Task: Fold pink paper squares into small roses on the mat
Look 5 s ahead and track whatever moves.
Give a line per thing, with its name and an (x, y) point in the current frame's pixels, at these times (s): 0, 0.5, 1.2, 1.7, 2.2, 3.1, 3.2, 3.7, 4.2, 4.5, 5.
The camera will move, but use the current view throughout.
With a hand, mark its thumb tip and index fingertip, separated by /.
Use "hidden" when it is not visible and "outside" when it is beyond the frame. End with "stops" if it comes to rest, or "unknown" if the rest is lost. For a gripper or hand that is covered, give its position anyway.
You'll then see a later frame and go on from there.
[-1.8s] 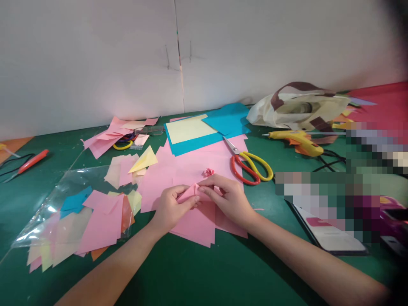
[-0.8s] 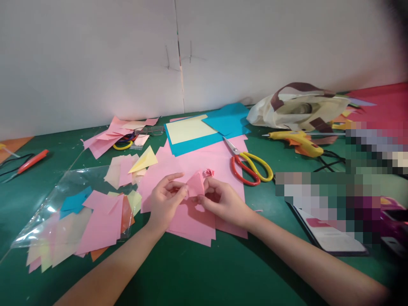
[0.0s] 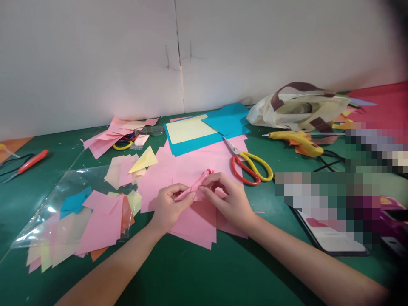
small folded pink paper: (194, 187) (195, 186) (195, 188) (189, 196) (194, 192) (195, 188) (196, 187) (197, 189) (193, 187) stops
left hand: (196, 192)/(197, 197) (196, 191)/(196, 192) (192, 184)/(195, 190) (192, 189)/(193, 198) (196, 190)/(197, 192) (195, 193)/(195, 181) (195, 193)/(195, 180) (193, 188)/(194, 185) (188, 183)/(189, 178) (192, 186)/(193, 182) (198, 194)/(195, 181)
right hand: (203, 188)/(207, 188) (206, 187)/(202, 188) (207, 195)/(190, 197) (197, 196)/(203, 194) (198, 195)/(207, 184) (205, 193)/(200, 198) (207, 191)/(199, 197) (206, 188)/(197, 192) (205, 190)/(193, 193) (199, 192)/(198, 195) (200, 188)/(201, 189)

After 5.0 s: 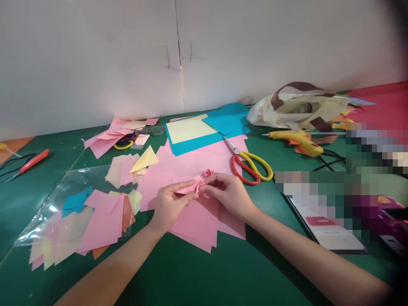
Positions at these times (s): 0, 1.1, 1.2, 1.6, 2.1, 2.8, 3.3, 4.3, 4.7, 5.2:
small folded pink paper: (194, 186) (193, 188) (194, 188) (194, 188) (192, 185) (195, 182) (199, 184) (201, 186) (199, 192) (198, 194)
left hand: (199, 193)/(196, 180) (197, 192)/(199, 181) (197, 193)/(199, 180) (198, 196)/(201, 179) (199, 192)/(194, 173) (197, 191)/(194, 186) (199, 194)/(196, 179) (195, 187)/(199, 191) (199, 192)/(201, 187) (195, 185)/(197, 184)
right hand: (200, 187)/(202, 188) (203, 184)/(209, 180) (203, 183)/(209, 179) (202, 184)/(204, 173) (202, 186)/(201, 173) (197, 191)/(195, 179) (197, 193)/(200, 188) (198, 190)/(200, 188) (204, 188)/(202, 188) (212, 191)/(192, 188)

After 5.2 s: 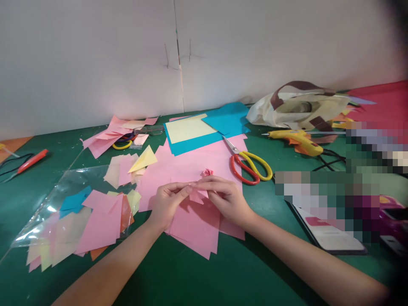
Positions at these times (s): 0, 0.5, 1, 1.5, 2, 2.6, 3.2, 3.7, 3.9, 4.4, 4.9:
small folded pink paper: (197, 194) (195, 194) (194, 195) (193, 194) (192, 194) (193, 190) (194, 193) (197, 196) (197, 195) (194, 186) (197, 191)
right hand: (210, 191)/(190, 188) (207, 193)/(195, 200) (201, 190)/(198, 192) (197, 189)/(189, 190) (197, 190)/(190, 190) (197, 189)/(196, 194) (197, 189)/(195, 193) (202, 188)/(199, 194) (201, 188)/(195, 191) (197, 188)/(198, 192) (197, 188)/(193, 193)

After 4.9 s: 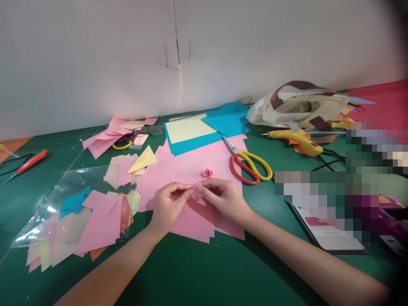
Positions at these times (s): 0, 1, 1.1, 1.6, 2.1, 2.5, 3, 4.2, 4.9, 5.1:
left hand: (194, 189)/(195, 188) (191, 187)/(195, 184) (192, 188)/(196, 184) (190, 186)/(193, 183) (189, 186)/(192, 188) (197, 193)/(193, 187) (197, 192)/(194, 187) (197, 195)/(196, 187) (196, 190)/(184, 186) (194, 188)/(186, 179)
right hand: (197, 188)/(192, 193) (197, 188)/(196, 193) (197, 188)/(195, 192) (197, 187)/(192, 189) (198, 186)/(191, 188) (196, 188)/(192, 190) (196, 188)/(193, 188) (199, 193)/(195, 176) stops

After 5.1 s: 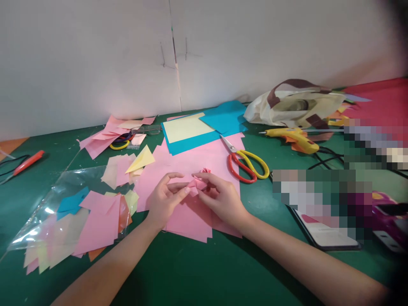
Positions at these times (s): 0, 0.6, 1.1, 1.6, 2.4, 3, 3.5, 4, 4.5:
small folded pink paper: (196, 186) (193, 186) (193, 186) (193, 185) (191, 187) (189, 188) (188, 191) stops
left hand: (191, 187)/(183, 179) (192, 185)/(193, 192) (195, 187)/(194, 196) (192, 187)/(192, 197) (193, 188)/(193, 191) (189, 186)/(192, 193) (192, 194)/(193, 191) (192, 194)/(192, 193) (192, 194)/(194, 195)
right hand: (198, 190)/(192, 178) (196, 188)/(192, 173) (196, 186)/(191, 176) (194, 192)/(191, 175) (198, 186)/(191, 180) (198, 188)/(186, 175) (196, 191)/(185, 179) (192, 191)/(192, 192) (191, 194)/(195, 196)

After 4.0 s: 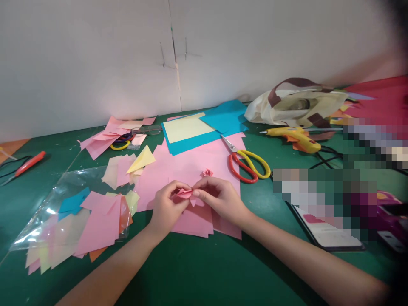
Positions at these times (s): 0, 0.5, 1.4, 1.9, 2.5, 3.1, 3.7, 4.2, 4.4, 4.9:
left hand: (192, 195)/(192, 193) (192, 194)/(194, 195) (192, 193)/(189, 191) (189, 192)/(189, 185) (190, 187)/(190, 187) (194, 191)/(192, 191) (190, 187)/(189, 191) (193, 189)/(192, 187) stops
right hand: (192, 191)/(193, 192) (192, 194)/(196, 196) (194, 192)/(192, 197) (191, 193)/(193, 196) (194, 188)/(193, 190) (196, 189)/(193, 192) (194, 189)/(191, 178) (193, 192)/(189, 182) stops

